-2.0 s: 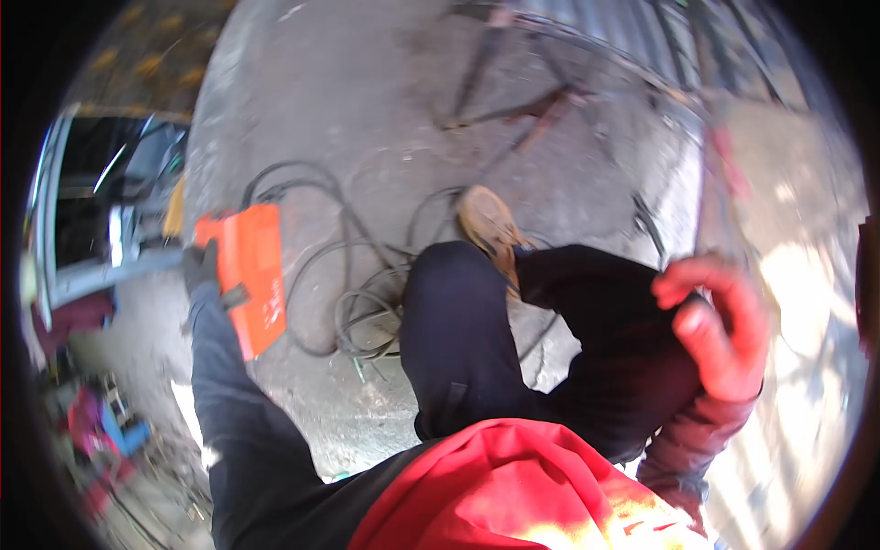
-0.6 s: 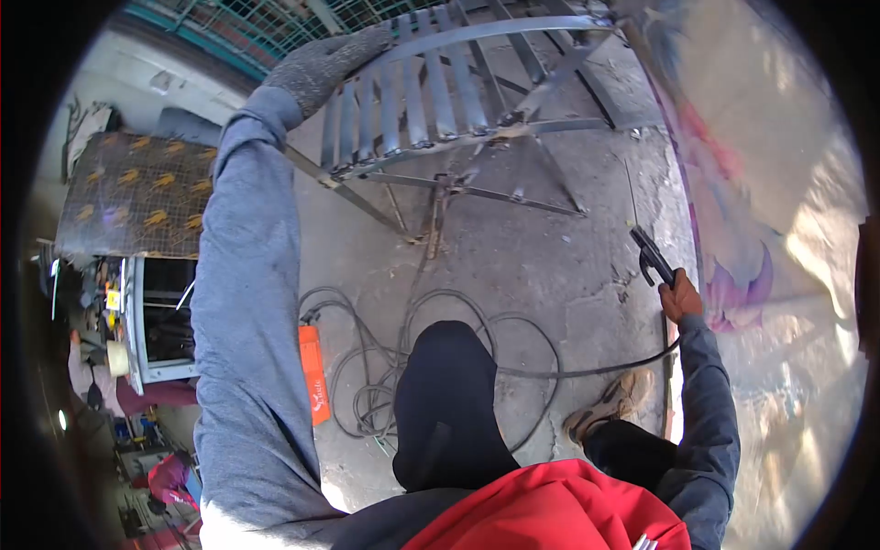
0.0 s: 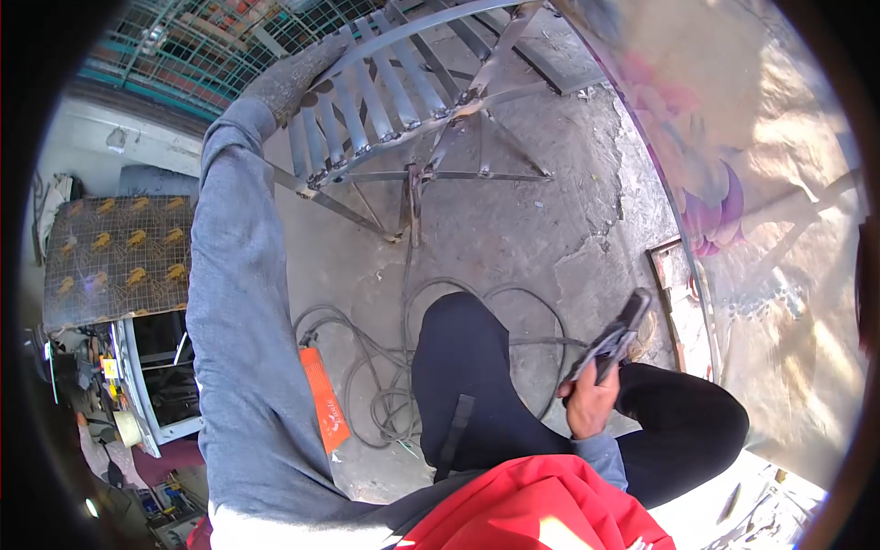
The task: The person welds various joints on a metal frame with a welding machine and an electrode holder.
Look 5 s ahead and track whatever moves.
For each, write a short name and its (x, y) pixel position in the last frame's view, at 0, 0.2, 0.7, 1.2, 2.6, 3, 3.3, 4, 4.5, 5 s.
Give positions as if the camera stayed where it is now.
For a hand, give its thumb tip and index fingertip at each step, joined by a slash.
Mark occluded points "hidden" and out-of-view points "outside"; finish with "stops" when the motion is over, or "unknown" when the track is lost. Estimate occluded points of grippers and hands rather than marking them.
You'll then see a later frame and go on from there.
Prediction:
black electrode holder with welding rod: (613, 341) (599, 339) (587, 319) (568, 311) (574, 309) (574, 318) (575, 309) (573, 309) (573, 311) (678, 335)
left hand: (340, 50)/(336, 52) (319, 75)/(332, 59) (298, 93)/(336, 49) (310, 90)/(336, 45) (327, 59)/(327, 50) (302, 92)/(332, 51) (299, 97)/(333, 52) (327, 59)/(328, 51) (331, 63)/(319, 65) (334, 44)/(318, 46)
right hand: (585, 359)/(585, 354) (573, 352)/(565, 354) (557, 333)/(553, 337) (542, 331)/(547, 329) (551, 329)/(562, 327) (551, 337)/(561, 334) (554, 327)/(565, 327) (551, 330)/(562, 331) (548, 334)/(561, 333) (660, 359)/(664, 343)

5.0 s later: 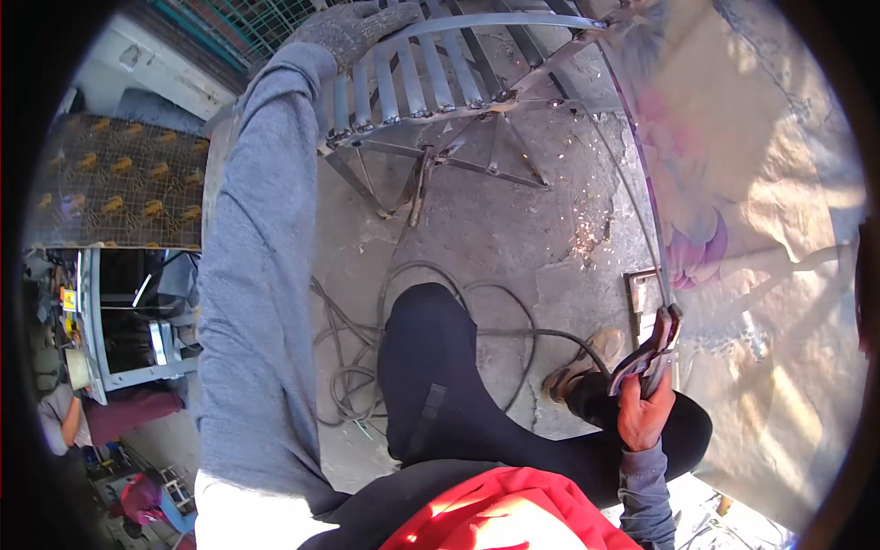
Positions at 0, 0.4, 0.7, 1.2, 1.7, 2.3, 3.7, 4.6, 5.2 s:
black electrode holder with welding rod: (655, 353) (633, 343) (632, 339) (629, 325) (625, 320) (626, 320) (633, 320) (626, 315) (625, 314)
left hand: (415, 11)/(386, 8) (417, 11)/(389, 14) (419, 10)/(386, 10) (413, 9)/(379, 12) (412, 11)/(377, 11) (411, 12)/(376, 13) (411, 10)/(377, 16) (407, 12)/(374, 14) (406, 6)/(368, 14)
right hand: (635, 373)/(640, 359) (615, 364)/(630, 353) (620, 362)/(635, 341) (618, 348)/(634, 327) (615, 344)/(633, 322) stops

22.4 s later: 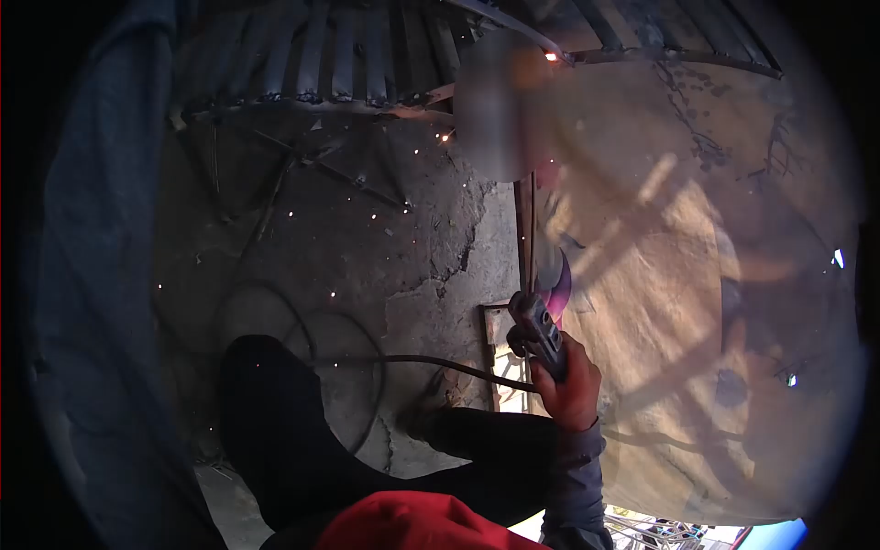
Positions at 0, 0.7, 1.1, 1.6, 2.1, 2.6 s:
black electrode holder with welding rod: (538, 335) (531, 346) (535, 341) (540, 336) (544, 331) (635, 341)
left hand: (371, 6)/outside (323, 6)/(310, 4) (332, 14)/(303, 13) (331, 14)/(301, 13) (318, 23)/(297, 16) (342, 28)/(305, 14)
right hand: (530, 367)/(554, 335) (544, 364)/(543, 348) (536, 353)/(540, 334) (541, 346)/(537, 337) (543, 356)/(549, 335) (627, 366)/(608, 358)

